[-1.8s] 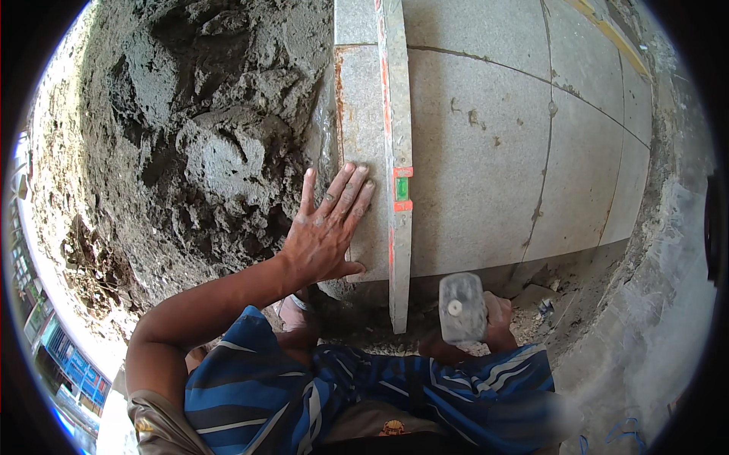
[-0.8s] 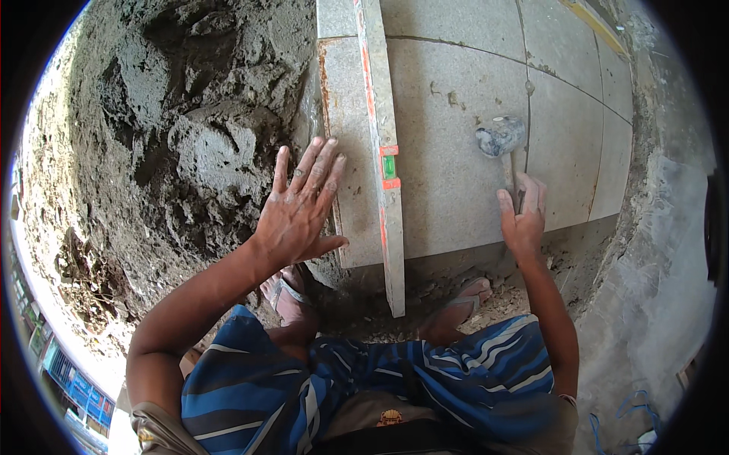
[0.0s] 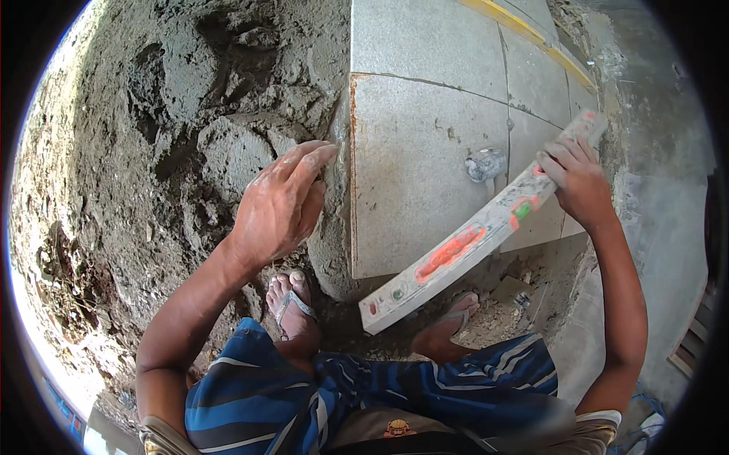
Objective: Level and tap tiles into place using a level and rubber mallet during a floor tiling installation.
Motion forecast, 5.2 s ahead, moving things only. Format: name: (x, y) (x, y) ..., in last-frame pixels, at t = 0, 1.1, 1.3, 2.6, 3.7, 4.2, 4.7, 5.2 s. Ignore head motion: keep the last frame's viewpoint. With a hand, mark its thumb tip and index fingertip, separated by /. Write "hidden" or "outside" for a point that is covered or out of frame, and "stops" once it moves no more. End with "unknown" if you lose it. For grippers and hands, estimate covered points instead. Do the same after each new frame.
rubber mallet with wooden handle: (489, 182) (489, 182) (489, 182) (486, 282) (468, 282) (453, 277) (481, 272) (465, 258)
silver spirit level with orange markings: (501, 218) (402, 176) (404, 176) stops
left hand: (315, 188)/(330, 147) (355, 277)/(369, 205) unknown
right hand: (549, 175)/(542, 161) (386, 227)/(404, 212) (395, 224)/(419, 199) (481, 292)/(483, 287) (453, 289)/(458, 282) (444, 283)/(448, 278) (468, 282)/(472, 273) (452, 264)/(457, 265)

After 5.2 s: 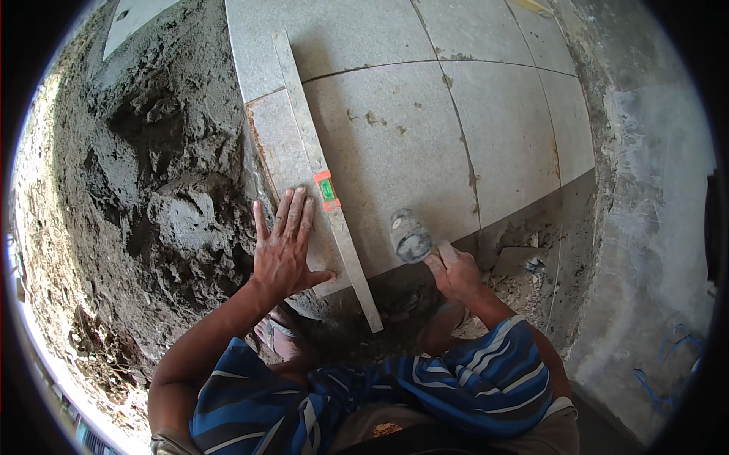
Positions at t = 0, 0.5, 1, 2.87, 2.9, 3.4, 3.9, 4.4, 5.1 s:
rubber mallet with wooden handle: (428, 253) (458, 192) (470, 167) (423, 264) (423, 263) (429, 261) (416, 268) (420, 261) (404, 188)
left hand: (334, 279)/(307, 200) (392, 186)/(388, 113) unknown
right hand: (427, 258)/(436, 256) (462, 212)/(451, 223) (456, 188)/(460, 188) (432, 277)/(442, 273) (432, 277)/(442, 273) (433, 275)/(443, 269) (425, 281)/(438, 275) (426, 273)/(440, 269) (414, 209)/(431, 208)

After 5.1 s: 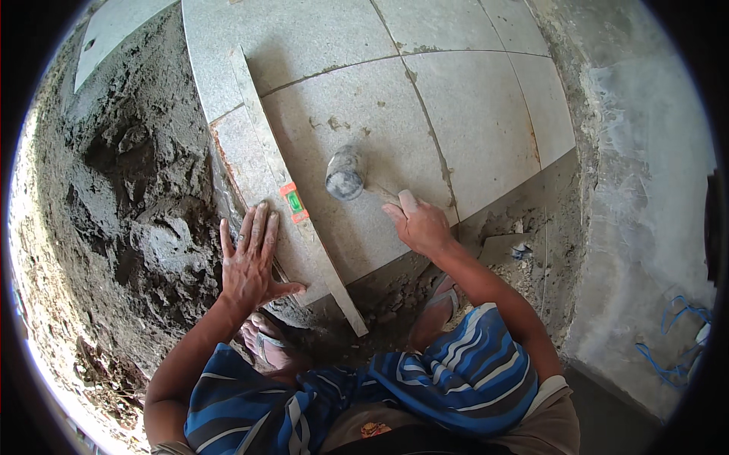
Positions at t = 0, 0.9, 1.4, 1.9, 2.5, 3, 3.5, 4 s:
rubber mallet with wooden handle: (374, 190) (409, 139) (406, 143) (409, 150) (449, 198) (433, 231) (418, 242) (488, 250)
left hand: (303, 294)/(272, 217) (353, 186)/(356, 112) unknown
right hand: (387, 209)/(405, 206) (420, 165)/(429, 168) (415, 170)/(428, 168) (419, 173)/(433, 176) (452, 223)/(453, 228) (436, 249)/(440, 248) (426, 260)/(433, 255) (488, 269)/(481, 275)

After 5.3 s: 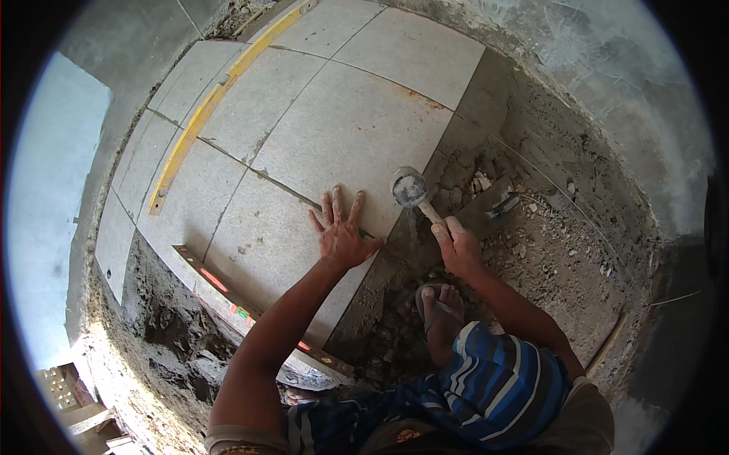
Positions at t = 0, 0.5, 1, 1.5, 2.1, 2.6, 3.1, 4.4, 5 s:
rubber mallet with wooden handle: (425, 207) (423, 182) (414, 178) (415, 148) (363, 92) (408, 98) (503, 84) (469, 72) (426, 26)
left hand: (384, 243)/(359, 195) (383, 225)/(338, 176) (369, 220)/(323, 178) (326, 198)/(284, 163) (325, 157)/(283, 132) (313, 146)/(270, 133) (460, 134)/(442, 103) (464, 136)/(444, 104) (400, 96)/(380, 74)
right hand: (435, 229)/(444, 235) (431, 202)/(437, 212) (430, 195)/(435, 211) (430, 169)/(435, 184) (375, 105)/(384, 117) (418, 116)/(420, 132) (508, 109)/(503, 106) (479, 93)/(479, 96) (435, 56)/(437, 49)

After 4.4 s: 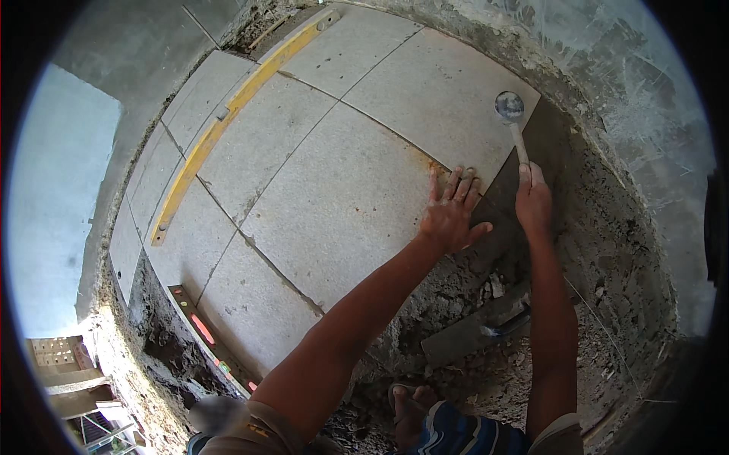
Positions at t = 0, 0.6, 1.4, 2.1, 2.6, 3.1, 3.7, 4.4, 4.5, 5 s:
rubber mallet with wooden handle: (517, 136) (468, 67) (507, 131) (388, 142) (395, 160) (480, 80) (420, 112) (359, 129) (373, 129) (545, 121)
left hand: (492, 226)/(477, 178) (424, 161)/(404, 124) (455, 186)/(437, 139) (334, 164)/(303, 144) unknown
right hand: (523, 169)/(524, 169) (475, 115)/(479, 101) (514, 165)/(516, 156) (415, 181)/(418, 170) (423, 195)/(428, 184) (478, 123)/(481, 120) (441, 152)/(440, 155) (389, 172)/(394, 161) (402, 169)/(405, 161) (539, 168)/(536, 161)

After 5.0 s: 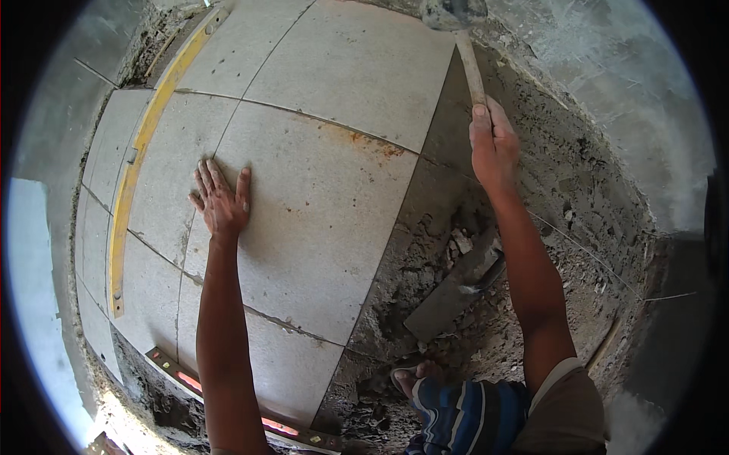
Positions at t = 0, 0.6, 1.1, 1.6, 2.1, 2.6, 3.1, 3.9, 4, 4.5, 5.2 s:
rubber mallet with wooden handle: (469, 59) (471, 76) (452, 99) (469, 77) (438, 87) (291, 272) (263, 341) (304, 342) (307, 342) (311, 342) (321, 343)
left hand: (245, 173)/(207, 162) (377, 169)/(344, 124) unknown
right hand: (474, 110)/(468, 104) (476, 133)/(471, 127) (459, 145)/(455, 143) (476, 137)/(467, 129) (449, 137)/(445, 141) (487, 191)/(493, 183) (550, 182)/(549, 182) (546, 172)/(548, 171) (554, 169)/(556, 168) (537, 174)/(540, 174) (541, 171)/(538, 168)

